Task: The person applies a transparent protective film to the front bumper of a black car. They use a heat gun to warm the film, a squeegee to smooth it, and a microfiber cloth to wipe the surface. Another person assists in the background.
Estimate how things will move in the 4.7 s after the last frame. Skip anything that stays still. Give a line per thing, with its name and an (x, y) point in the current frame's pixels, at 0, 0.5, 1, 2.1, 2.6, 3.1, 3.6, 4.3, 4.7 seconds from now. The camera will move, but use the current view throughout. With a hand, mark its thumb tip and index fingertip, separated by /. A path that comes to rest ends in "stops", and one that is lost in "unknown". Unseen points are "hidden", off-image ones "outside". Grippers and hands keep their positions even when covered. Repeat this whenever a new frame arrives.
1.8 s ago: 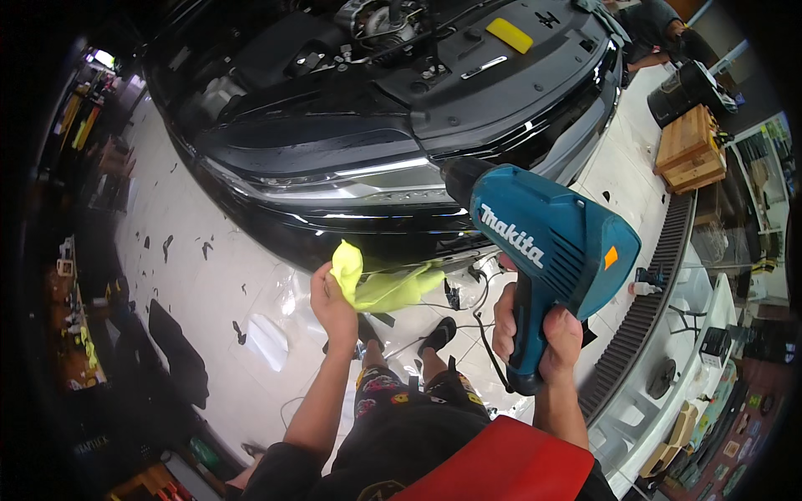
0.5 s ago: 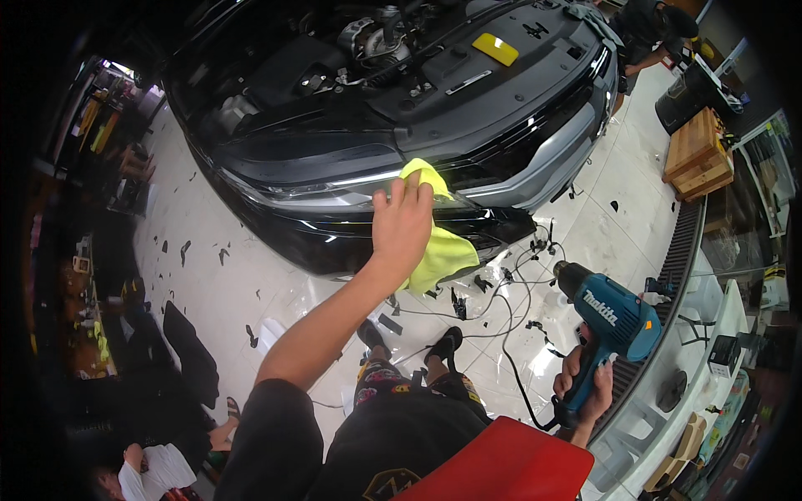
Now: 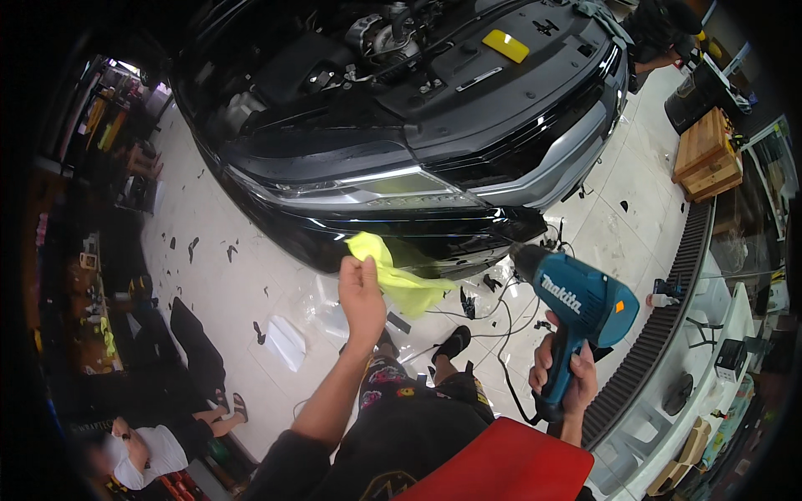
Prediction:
teal Makita heat gun: (576, 304) (519, 232) (506, 236) (526, 244) (540, 262) (553, 274) (595, 289) (617, 230) (653, 227)
yellow microfiber cloth: (399, 281) (398, 226) (403, 268) (378, 255) (403, 234) (419, 231) (444, 224) (418, 276) (294, 284)
left hand: (370, 261)/(372, 270) (394, 232)/(397, 242) (396, 267)/(395, 276) (370, 251)/(364, 236) (390, 174)/(386, 158) (400, 159)/(400, 146) (426, 148)/(428, 141) (268, 267)/(306, 193) (331, 240)/(346, 204)
right hand: (579, 355)/(553, 312) (534, 299)/(495, 247) (520, 306)/(483, 255) (546, 311)/(496, 257) (562, 319)/(503, 268) (564, 320)/(516, 274) (604, 343)/(565, 287) (636, 276)/(586, 231) (669, 275)/(625, 232)

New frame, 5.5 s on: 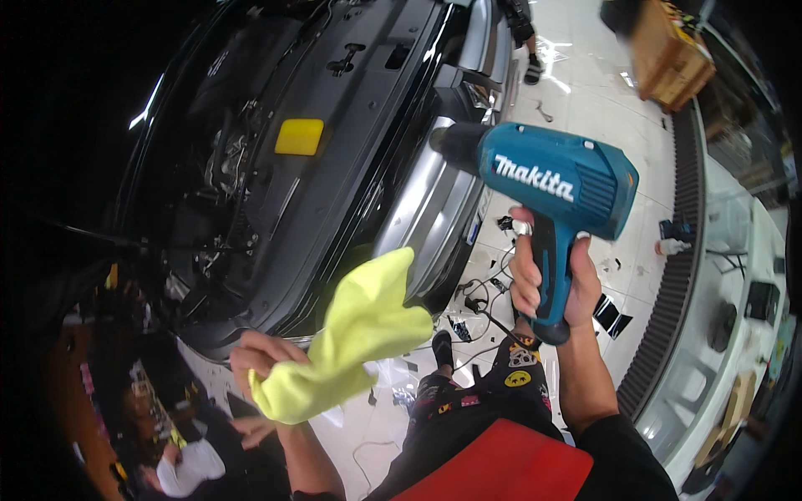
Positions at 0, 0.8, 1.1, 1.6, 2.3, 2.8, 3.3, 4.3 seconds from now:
teal Makita heat gun: (549, 188) (537, 135) (542, 130) (571, 150) (650, 170) (637, 156) (631, 164) (573, 310)
yellow microfiber cloth: (353, 338) (397, 267) (403, 217) (412, 219) (441, 190) (408, 260) (387, 302) (344, 346)
left hand: (287, 363)/(276, 374) (361, 243)/(357, 222) (369, 176)/(360, 172) (373, 195)/(370, 183) (395, 154)/(387, 140) (348, 259)/(340, 249) (325, 307)/(317, 300) (271, 357)/(263, 354)
right hand: (596, 235)/(514, 210) (584, 156)/(510, 159) (586, 153)/(513, 155) (609, 186)/(545, 172) (669, 206)/(635, 185) (663, 194)/(624, 174) (660, 212)/(615, 184) (591, 372)/(551, 323)

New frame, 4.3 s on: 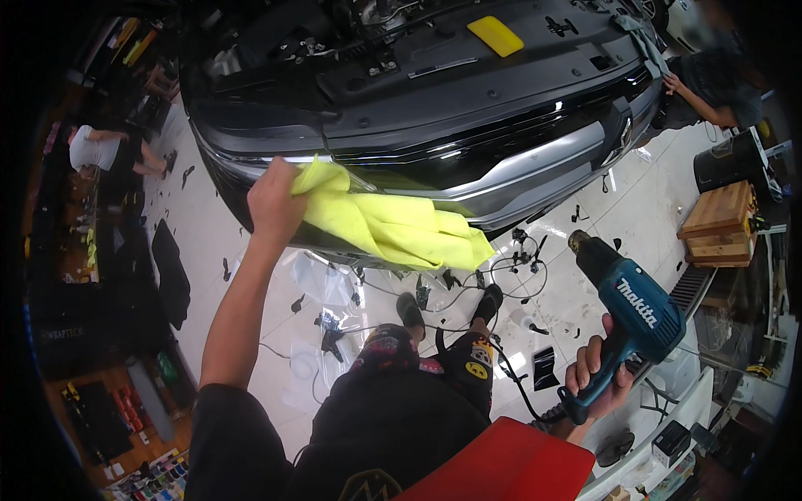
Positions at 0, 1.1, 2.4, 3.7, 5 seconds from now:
teal Makita heat gun: (634, 311) (535, 258) (586, 325) (554, 265) (537, 267)
yellow microfiber cloth: (388, 225) (386, 239) (476, 385) (387, 269) (359, 271)
left hand: (295, 186)/(295, 176) (324, 222)/(314, 217) (439, 403)/(440, 384) (383, 249)/(369, 235) (357, 254)/(347, 239)
right hand: (625, 365)/(607, 314) (543, 326)/(494, 268) (573, 348)/(568, 338) (537, 316)/(519, 288) (508, 314)/(500, 280)

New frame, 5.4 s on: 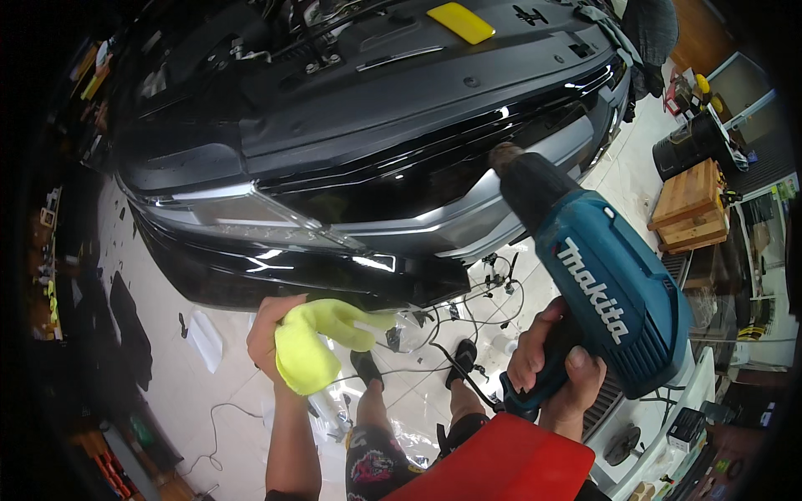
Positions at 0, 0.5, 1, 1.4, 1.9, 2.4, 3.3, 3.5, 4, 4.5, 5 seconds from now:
teal Makita heat gun: (601, 286) (632, 249) (653, 217) (658, 211) (657, 261) (516, 360) (509, 342) (511, 341) (504, 336) stops
yellow microfiber cloth: (320, 341) (348, 344) (441, 330) (494, 329) (495, 381) (483, 420) (509, 388) (509, 386) (503, 382) stops
red squeegee: (504, 466) (504, 466) (504, 466) (504, 466) (504, 466) (504, 466) (571, 183) (540, 158) (535, 163) (530, 170) (526, 168)
left hand: (318, 317)/(300, 298) (354, 311)/(341, 296) (441, 304)/(443, 303) (526, 302)/(512, 296) (545, 360)/(547, 329) (513, 403)/(513, 390) (517, 375)/(514, 365) (517, 377)/(516, 366) (509, 372)/(510, 362) (506, 371)/(507, 359) (503, 373)/(504, 362)
right hand: (575, 353)/(543, 308) (610, 305)/(582, 274) (649, 265)/(613, 242) (668, 259)/(626, 236) (671, 316)/(619, 275) (527, 407)/(547, 364) (618, 162)/(598, 156) (588, 133)/(564, 132) (572, 125)/(554, 130) (560, 125)/(545, 129) (559, 127)/(543, 131)

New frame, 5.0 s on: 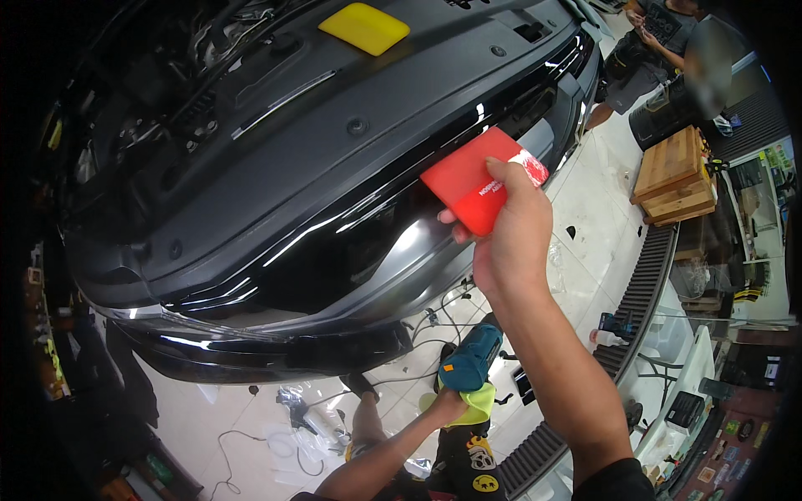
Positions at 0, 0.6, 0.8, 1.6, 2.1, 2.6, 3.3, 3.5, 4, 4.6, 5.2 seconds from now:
teal Makita heat gun: (471, 358) (461, 369) (456, 368) (455, 382) (447, 386) (441, 387) (425, 409) (416, 410) (404, 417) (373, 463) (354, 484)
yellow microfiber cloth: (476, 403) (468, 409) (467, 408) (467, 419) (462, 420) (456, 422) (437, 443) (429, 446) (413, 457) outside outside
red squeegee: (480, 179) (440, 208) (438, 208) (411, 238) (396, 234) (406, 253) (350, 266) (348, 270) (341, 273) (529, 364) (515, 431)
left hand: (477, 394)/(479, 381) (473, 398)/(475, 384) (471, 400)/(472, 384) (475, 412)/(475, 392) (471, 411)/(471, 396) (464, 413)/(465, 397) (445, 437)/(448, 420) (438, 442)/(441, 423) (426, 451)/(429, 432) (363, 495)/(387, 494) outside
right hand: (496, 157)/(478, 159) (453, 187)/(434, 191) (446, 186)/(433, 186) (423, 223)/(405, 218) (395, 218)/(383, 214) (412, 241)/(396, 235) (340, 254)/(335, 250) (342, 262)/(336, 258) (332, 258)/(329, 255) (556, 357)/(522, 332) (528, 438)/(504, 417)

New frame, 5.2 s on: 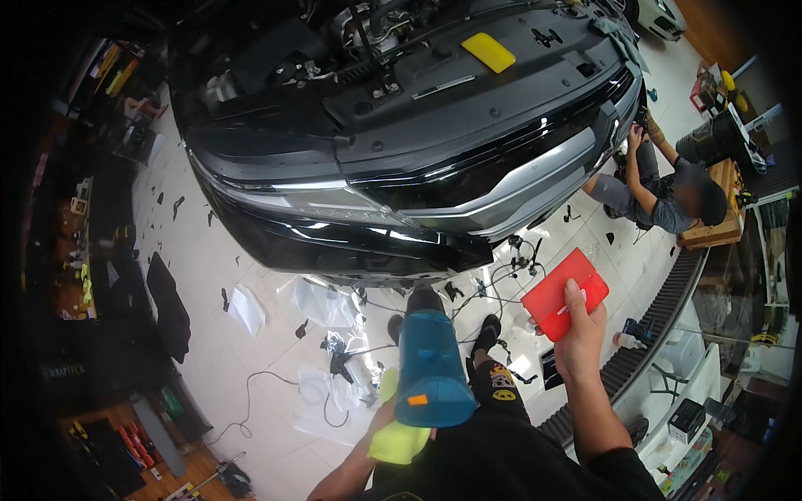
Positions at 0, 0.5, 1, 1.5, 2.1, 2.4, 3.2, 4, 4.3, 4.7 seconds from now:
teal Makita heat gun: (431, 363) (350, 349) (322, 350) (346, 314) (387, 316) (397, 316) (387, 306) (401, 306) (410, 306) (218, 331)
yellow microfiber cloth: (397, 436) (339, 440) (366, 369) (340, 379) (305, 392) (314, 393) (317, 390) (332, 396) (334, 392) (295, 358)
red squeegee: (564, 293) (508, 276) (475, 288) (468, 277) (483, 281) (491, 281) (478, 276) (491, 281) (499, 280) (451, 210)
left hand: (405, 399)/(432, 392) (326, 371)/(383, 369) (299, 366)/(349, 382) (321, 335)/(366, 333) (336, 333)/(379, 324) (343, 330)/(386, 319) (338, 325)/(379, 309) (344, 327)/(382, 307) (333, 334)/(368, 310) (229, 360)/(244, 332)
right hand: (573, 282)/(558, 279) (519, 264)/(507, 262) (486, 275)/(477, 269) (486, 269)/(472, 263) (494, 274)/(486, 267) (504, 272)/(495, 265) (489, 266)/(479, 259) (506, 273)/(494, 266) (513, 272)/(499, 264) (461, 198)/(454, 197)

